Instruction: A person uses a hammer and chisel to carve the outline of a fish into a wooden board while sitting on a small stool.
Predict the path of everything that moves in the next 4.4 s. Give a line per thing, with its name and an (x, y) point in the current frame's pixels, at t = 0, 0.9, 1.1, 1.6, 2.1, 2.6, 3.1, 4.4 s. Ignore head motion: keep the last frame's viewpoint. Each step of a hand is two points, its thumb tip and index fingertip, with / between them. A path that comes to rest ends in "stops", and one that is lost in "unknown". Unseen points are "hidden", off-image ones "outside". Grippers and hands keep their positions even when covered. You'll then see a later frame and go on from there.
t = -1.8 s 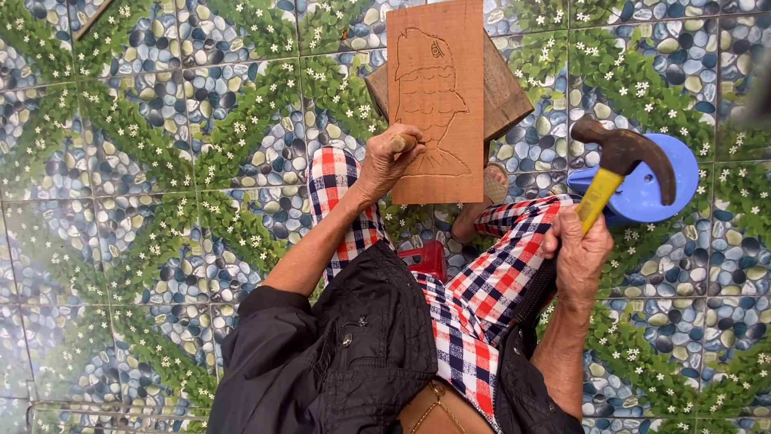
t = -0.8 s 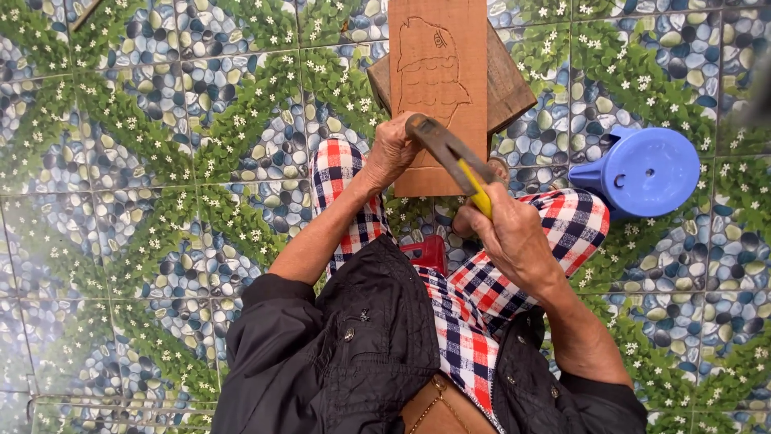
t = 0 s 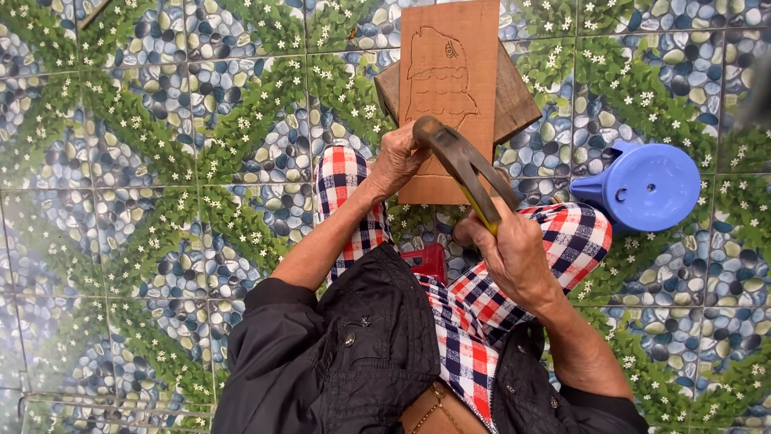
claw hammer with yellow handle: (473, 187) (479, 189) (469, 182) (470, 183) (479, 188) (531, 188) (539, 188) (461, 207)
chisel with wooden handle: (422, 136) (421, 137) (421, 138) (422, 140) (421, 143) (409, 146) (413, 148) (431, 141)
left hand: (431, 140)/(432, 145) (436, 137)/(436, 136) (435, 137)/(438, 135) (436, 139)/(442, 139) (438, 143)/(437, 144) (428, 144)/(415, 151) (432, 146)/(419, 153) (448, 143)/(436, 143)
right hand: (462, 221)/(466, 222) (468, 219)/(479, 218) (470, 217)/(477, 217) (463, 220)/(469, 220) (472, 225)/(473, 231) (509, 224)/(507, 229) (515, 222)/(513, 228) (471, 232)/(473, 229)

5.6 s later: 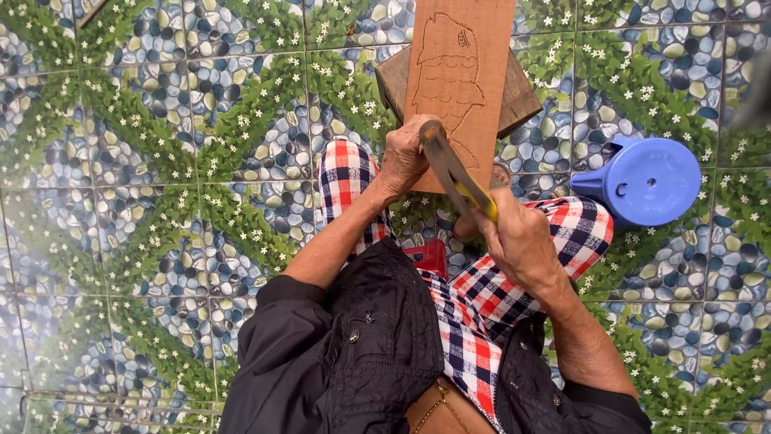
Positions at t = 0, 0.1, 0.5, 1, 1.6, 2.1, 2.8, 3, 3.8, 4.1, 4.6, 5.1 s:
claw hammer with yellow handle: (464, 183) (472, 177) (468, 184) (480, 193) (495, 173) (507, 184) (455, 193) (472, 191) (514, 169) stops
chisel with wooden handle: hidden hidden hidden hidden (431, 125) (423, 130) (435, 128) (434, 126) (429, 117) (423, 117) (434, 115) (412, 112)
left hand: (444, 132)/(441, 137) (438, 127)/(442, 130) (453, 128)/(446, 133) (449, 128)/(447, 129) (443, 125)/(444, 125) (441, 130)/(429, 137) (452, 129)/(437, 135) (452, 124)/(447, 131) (452, 116)/(437, 125) (450, 114)/(433, 122) (456, 115)/(440, 122) (461, 108)/(459, 104)
right hand: (474, 213)/(484, 211) (476, 209)/(489, 207) (472, 214)/(480, 214) (467, 216)/(476, 217) (479, 208)/(484, 210) (499, 219)/(503, 222) (465, 222)/(471, 223) (467, 215)/(474, 211) (506, 205)/(511, 212) (505, 209)/(513, 216) (506, 210)/(513, 214) (507, 204)/(514, 202)

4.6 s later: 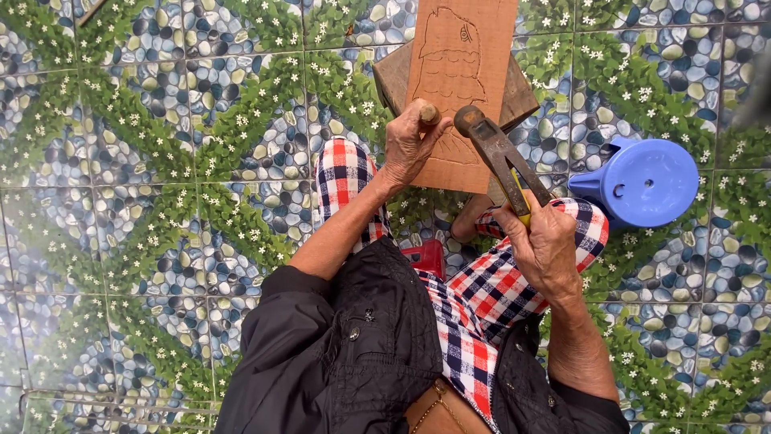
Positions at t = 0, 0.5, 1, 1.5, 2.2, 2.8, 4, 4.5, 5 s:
claw hammer with yellow handle: (506, 172) (508, 169) (530, 179) (570, 182) (575, 181) (574, 180) (568, 177) (477, 152) (488, 146)
chisel with wooden handle: (429, 117) (408, 114) (392, 112) (390, 112) (398, 108) (411, 108) (422, 112) (428, 113) (434, 114)
left hand: (451, 117)/(435, 123) (457, 110)/(454, 106) (393, 101)/(391, 109) (386, 100)/(384, 110) (410, 102)/(398, 105) (425, 110)/(414, 107) (443, 115)/(429, 122) (448, 123)/(438, 128) (450, 115)/(437, 124)
right hand: (501, 211)/(508, 215) (501, 205)/(508, 203) (519, 213)/(523, 219) (549, 213)/(551, 222) (553, 210)/(551, 226) (553, 209)/(550, 229) (550, 210)/(548, 222) (477, 189)/(489, 194) (487, 190)/(495, 193)

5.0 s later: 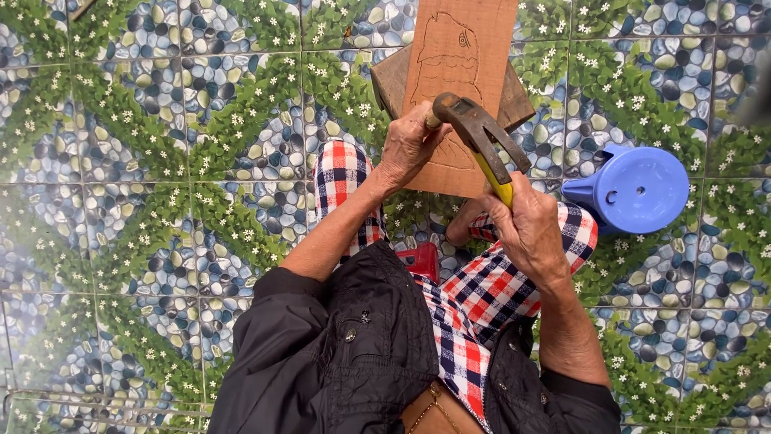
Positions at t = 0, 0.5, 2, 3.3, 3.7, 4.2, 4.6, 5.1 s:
claw hammer with yellow handle: (485, 154) (478, 165) (490, 153) (517, 169) (538, 157) (573, 181) (577, 191) (579, 192)
chisel with wooden handle: (432, 121) hidden hidden (448, 115) (431, 120) (411, 129) (394, 123) (403, 132)
left hand: (448, 122)/(435, 131) (451, 125)/(439, 132) (454, 118)/(443, 118) (462, 120)/(450, 120) (449, 123)/(439, 125) (427, 129)/(417, 131) (411, 121)/(399, 116) (418, 128)/(406, 116)
right hand: (484, 197)/(492, 201) (484, 201)/(491, 201) (493, 195)/(498, 198) (506, 199)/(505, 206) (517, 199)/(512, 213) (545, 212)/(541, 224) (556, 228)/(543, 226) (547, 221)/(545, 229)

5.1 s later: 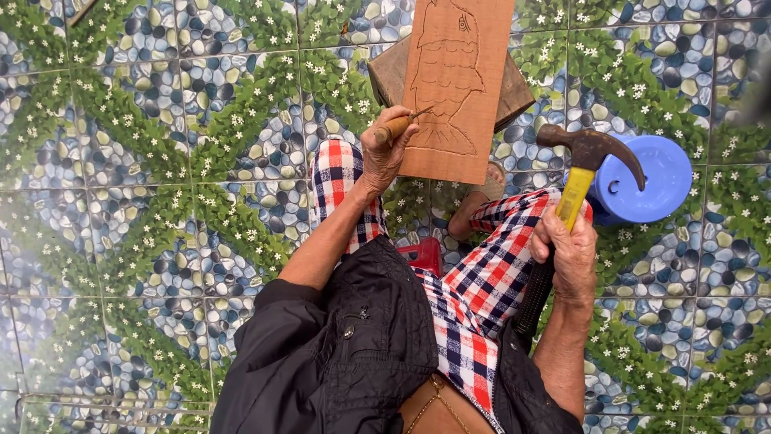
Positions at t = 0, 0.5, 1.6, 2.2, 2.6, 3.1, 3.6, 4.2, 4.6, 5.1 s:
claw hammer with yellow handle: (581, 180) (583, 181) (586, 184) (460, 181) (460, 179) (471, 169) (505, 171) (534, 162) (527, 167) (523, 166)
chisel with wooden handle: (401, 124) (407, 138) (407, 151) hidden hidden hidden (437, 121) (389, 116) (390, 118) (398, 123)
left hand: (417, 120)/(404, 108) (420, 137)/(420, 130) (420, 149)/(419, 142) (429, 129)/(436, 120) (436, 126)/(439, 112) (437, 119)/(440, 112) (441, 122)/(442, 115) (402, 114)/(398, 103) (403, 113)/(399, 103) (413, 120)/(411, 118)
right hand: (549, 210)/(547, 218) (551, 212)/(549, 221) (555, 214)/(551, 226) (466, 213)/(466, 217) (473, 206)/(473, 210) (472, 199)/(480, 202) (491, 205)/(489, 210) (515, 194)/(515, 204) (512, 200)/(515, 209) (511, 202)/(513, 211)

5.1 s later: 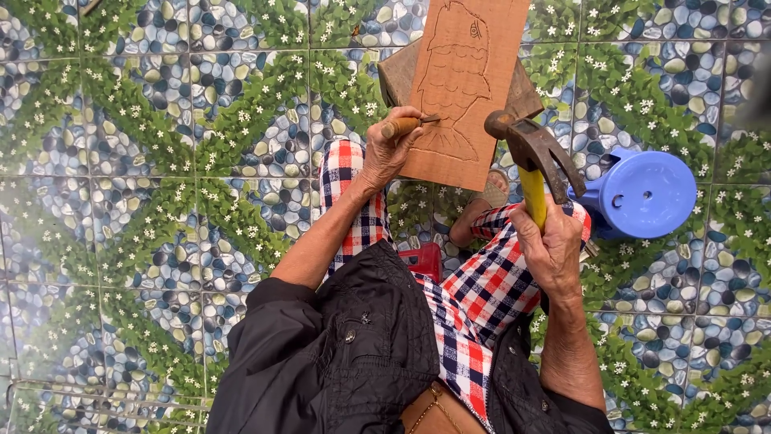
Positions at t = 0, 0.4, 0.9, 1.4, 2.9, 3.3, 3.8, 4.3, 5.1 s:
claw hammer with yellow handle: (532, 175) (492, 180) (478, 178) (475, 159) (532, 174) (530, 174) (510, 166) (487, 173) (482, 179)
chisel with wooden handle: (408, 125) (419, 119) hidden hidden (413, 117) (416, 117) (436, 110) hidden hidden
left hand: (423, 123)/(422, 121) (436, 121)/(434, 120) (445, 119)/(442, 118) (444, 119)/(447, 109) (430, 115)/(426, 115) (432, 115)/(427, 119) (447, 115)/(444, 114) stops
right hand: (519, 210)/(521, 219) (489, 213)/(491, 219) (483, 199)/(486, 203) (487, 193)/(492, 198) (516, 211)/(519, 223) (517, 211)/(520, 222) (509, 206)/(508, 212) (486, 205)/(494, 212) (485, 209)/(489, 209)

